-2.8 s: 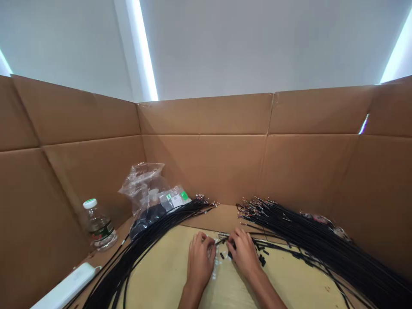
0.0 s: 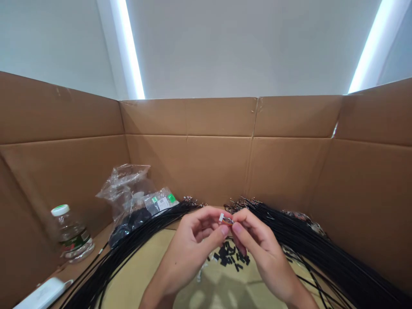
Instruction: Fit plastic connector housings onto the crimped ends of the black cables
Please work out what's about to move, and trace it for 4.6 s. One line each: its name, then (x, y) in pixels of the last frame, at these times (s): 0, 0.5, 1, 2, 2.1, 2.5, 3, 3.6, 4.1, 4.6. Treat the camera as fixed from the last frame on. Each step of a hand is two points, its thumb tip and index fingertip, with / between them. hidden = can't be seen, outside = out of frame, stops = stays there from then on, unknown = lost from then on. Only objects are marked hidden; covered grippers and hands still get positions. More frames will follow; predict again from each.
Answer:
small white connector housing: (221, 218) (225, 234) (232, 237) (236, 239) (236, 236) hidden hidden hidden hidden hidden
black cable with crimped ends: (229, 221) (232, 241) (265, 271) (240, 245) (241, 243) (269, 276) (268, 280) (246, 245) (271, 279) (274, 289)
left hand: (237, 226)/(235, 220) (233, 239)/(235, 238) (238, 240)/(242, 241) (240, 237)/(237, 245) (239, 236)/(240, 230) (242, 243)/(243, 250) (233, 234)/(243, 251) (243, 240)/(245, 253) (240, 239)/(244, 255) (240, 247)/(246, 261)
right hand: (233, 219)/(228, 233) (235, 241)/(231, 250) (240, 241)/(235, 254) (241, 241)/(241, 257) (243, 241)/(241, 256) (247, 244)/(244, 255) (238, 242)/(236, 255) (250, 244)/(247, 255) (247, 247)/(242, 259) (247, 252)/(244, 263)

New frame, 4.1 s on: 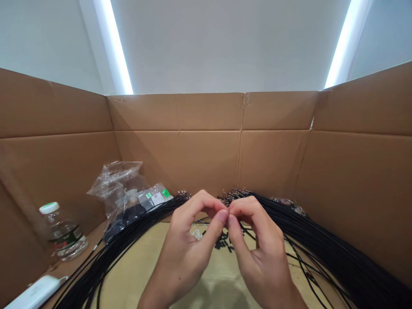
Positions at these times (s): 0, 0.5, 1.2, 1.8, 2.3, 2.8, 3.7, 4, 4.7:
small white connector housing: hidden hidden (227, 214) (228, 214) (228, 215) (228, 216) (233, 211) stops
black cable with crimped ends: (250, 234) (252, 240) (255, 249) (252, 248) (253, 251) (252, 250) (266, 254) (254, 222) (251, 229)
left hand: (226, 210)/(229, 220) (226, 214)/(230, 223) (225, 208)/(224, 232) (226, 208)/(222, 236) (225, 208)/(219, 235) (225, 209)/(221, 235) (235, 210)/(236, 227) (237, 209)/(239, 221) (234, 208)/(237, 221)
right hand: (232, 215)/(227, 223) (231, 216)/(229, 226) (240, 219)/(233, 227) (237, 223)/(229, 224) (238, 223)/(229, 225) (239, 222)/(231, 225) (242, 217)/(238, 225) (241, 215)/(240, 226) (236, 211)/(233, 220)

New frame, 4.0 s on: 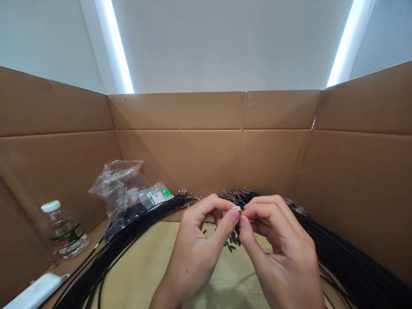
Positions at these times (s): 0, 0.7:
right hand: (243, 215)/(242, 226) (238, 211)/(234, 220)

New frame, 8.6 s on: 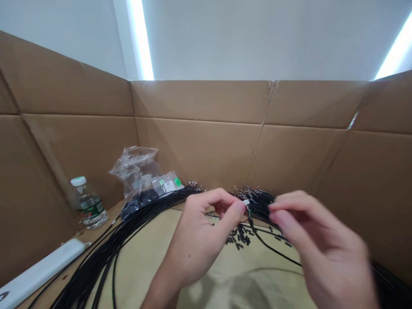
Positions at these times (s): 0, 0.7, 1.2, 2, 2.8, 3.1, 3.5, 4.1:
small white connector housing: (246, 203) (250, 204) (252, 204) (253, 205) (257, 207) stops
black cable with crimped ends: (269, 247) (284, 232) (258, 211) (274, 231) (280, 248) stops
left hand: (244, 203)/(247, 222) (249, 202)/(247, 222) (250, 202)/(248, 222) (253, 203)/(254, 221) (254, 203)/(255, 228) (251, 205)/(251, 230) stops
right hand: (278, 218)/(273, 216) (262, 212)/(260, 222) (259, 209)/(259, 224) (259, 212)/(258, 222) (266, 216)/(259, 222) stops

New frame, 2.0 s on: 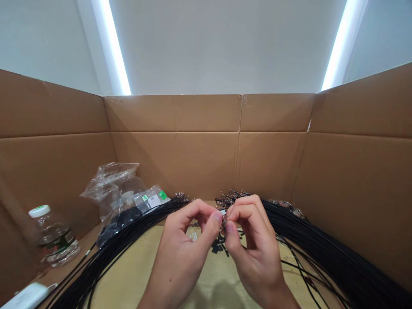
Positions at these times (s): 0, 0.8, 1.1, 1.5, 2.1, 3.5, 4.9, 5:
black cable with crimped ends: (241, 234) (244, 249) (243, 250) (242, 250) (243, 250) (250, 251) (228, 225) (227, 226)
left hand: (222, 211)/(224, 228) (222, 211)/(224, 235) (220, 213)/(221, 237) (221, 213)/(219, 237) (221, 213)/(219, 239) (221, 213)/(217, 237) (223, 214)/(218, 241) (223, 215)/(218, 241)

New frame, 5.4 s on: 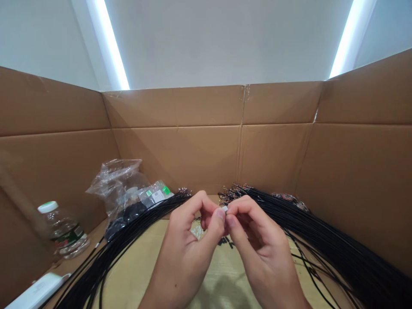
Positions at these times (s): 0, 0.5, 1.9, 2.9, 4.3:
small white connector housing: (225, 209) (228, 211) (222, 217) hidden (227, 213)
black cable with crimped ends: (227, 215) (254, 246) (247, 241) hidden (253, 255)
left hand: (223, 207)/(220, 228) (226, 208)/(221, 232) (226, 212)/(230, 220) (224, 210)/(232, 221) (226, 207)/(217, 234)
right hand: (226, 212)/(224, 225) (231, 216)/(230, 228) (232, 221)/(228, 224) (234, 210)/(231, 215) (240, 222)/(229, 222)

